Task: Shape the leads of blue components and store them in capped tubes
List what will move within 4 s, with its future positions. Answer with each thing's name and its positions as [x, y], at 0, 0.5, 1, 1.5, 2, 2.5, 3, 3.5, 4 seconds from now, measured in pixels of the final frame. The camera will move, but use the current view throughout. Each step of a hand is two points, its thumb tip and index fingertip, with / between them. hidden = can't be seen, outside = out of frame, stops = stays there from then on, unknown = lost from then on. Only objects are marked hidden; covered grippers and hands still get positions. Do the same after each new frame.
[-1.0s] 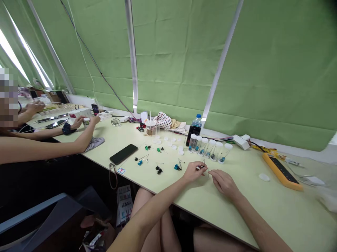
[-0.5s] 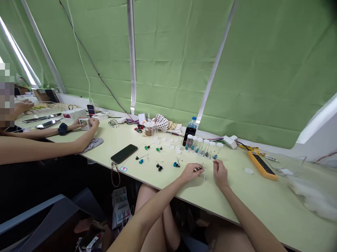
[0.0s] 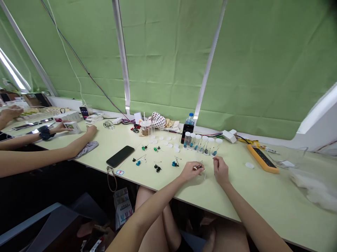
blue component with wire leads: [198, 167] [197, 166] [197, 166] [192, 164] [197, 165] [199, 161] [203, 162] stops
small black component: [195, 169] [193, 167] [193, 167] [190, 165] [195, 167] [196, 162] hidden hidden hidden
left hand: [204, 169]/[205, 170] [203, 168]/[203, 168] [203, 169]/[203, 170] [200, 165]/[200, 166] [203, 165]/[204, 167] [205, 161]/[206, 164] [205, 163]/[207, 163] [204, 165]/[207, 166] [206, 164]/[207, 167]
right hand: [216, 161]/[213, 159] [213, 162]/[210, 160] [214, 161]/[212, 159] [210, 164]/[208, 162] [206, 170]/[201, 166] [212, 169]/[204, 166] [212, 169]/[206, 166] [209, 165]/[207, 165] [210, 166]/[206, 165]

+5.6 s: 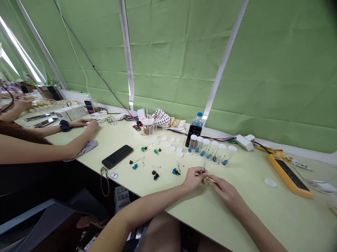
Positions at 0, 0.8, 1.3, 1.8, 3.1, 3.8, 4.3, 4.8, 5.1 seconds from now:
blue component with wire leads: [202, 173] [206, 180] [210, 180] [208, 179] [206, 177] [208, 176] stops
left hand: [210, 175]/[208, 178] [207, 183]/[213, 184] [212, 185]/[215, 183] [213, 183]/[214, 183] [210, 180]/[212, 181] [213, 180]/[213, 177] [210, 178]/[212, 172] stops
right hand: [215, 187]/[207, 183] [216, 190]/[208, 186] [217, 182]/[216, 181] [216, 180]/[216, 175] [215, 187]/[211, 186] [225, 178]/[221, 179] [222, 179]/[217, 178] [220, 183]/[214, 181] [221, 183]/[215, 180]

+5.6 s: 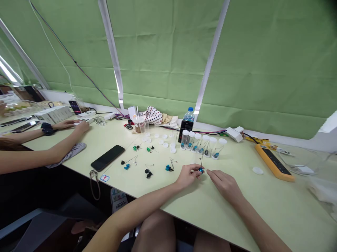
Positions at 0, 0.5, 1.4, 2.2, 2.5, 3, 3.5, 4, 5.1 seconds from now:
blue component with wire leads: [201, 170] [201, 171] [200, 171] [197, 169] stops
right hand: [215, 177]/[207, 173] [217, 177]/[208, 174] [209, 171]/[207, 172] [213, 173]/[205, 173] [212, 172]/[206, 168] [213, 174]/[206, 173] [210, 175]/[205, 174] [208, 178]/[202, 170] [213, 174]/[205, 170]

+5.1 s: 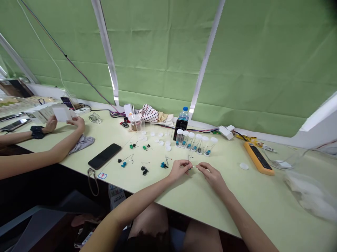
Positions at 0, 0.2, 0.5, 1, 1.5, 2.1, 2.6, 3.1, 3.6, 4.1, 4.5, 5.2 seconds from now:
blue component with wire leads: [187, 165] [188, 165] [188, 166] [189, 165] [188, 165] [190, 167] [192, 166] [192, 168] [192, 166] [197, 175] [199, 181] [198, 184]
thin metal pin tool: [195, 166] [196, 167] [196, 167] [196, 167] [196, 166] [197, 168] [198, 166] [199, 167] [209, 162] [209, 163] [209, 169] [210, 167]
left hand: [193, 166]/[193, 168] [194, 167]/[193, 169] [194, 167]/[193, 169] [193, 167]/[193, 168] [193, 167]/[193, 167] [194, 170]/[194, 169] [195, 171]/[194, 168] [195, 172]/[194, 169] [196, 171]/[194, 168] [199, 179]/[200, 177] [201, 187]/[200, 182] [201, 189]/[201, 185]
right hand: [203, 171]/[196, 167] [205, 172]/[197, 168] [205, 172]/[197, 169] [201, 169]/[197, 165] [202, 170]/[198, 168] [202, 170]/[201, 175] [204, 169]/[200, 169] [204, 169]/[202, 171] [216, 163]/[214, 163] [214, 161]/[215, 165] [211, 162]/[210, 165] [213, 161]/[208, 160]

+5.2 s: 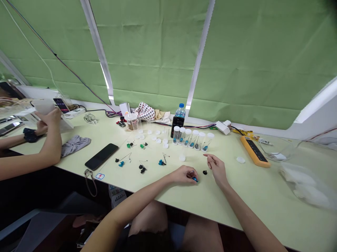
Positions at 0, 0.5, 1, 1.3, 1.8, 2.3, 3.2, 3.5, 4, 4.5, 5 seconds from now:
blue component with wire leads: [195, 179] [195, 179] [196, 176] [197, 178] [192, 173] [191, 168] [190, 163] stops
small black component: [205, 172] [205, 172] [205, 172] [205, 172] [205, 172] [203, 172] [199, 165] [198, 162] [197, 165] [196, 166] [195, 168]
left hand: [198, 184]/[198, 180] [199, 187]/[199, 181] [198, 181]/[199, 176] [198, 183]/[200, 179] [192, 174]/[194, 172] [193, 171]/[194, 167] [193, 167]/[193, 162] [191, 165]/[192, 161] [189, 163]/[190, 160] [189, 165]/[191, 162] [190, 167]/[190, 163]
right hand: [210, 157]/[205, 156] [208, 157]/[205, 157] [208, 158]/[204, 157] [205, 161]/[202, 162] [202, 163]/[203, 165] [205, 173]/[206, 173] [200, 164]/[198, 164] [202, 163]/[197, 156] [198, 167]/[196, 166] [197, 168]/[194, 167] [197, 169]/[194, 169]

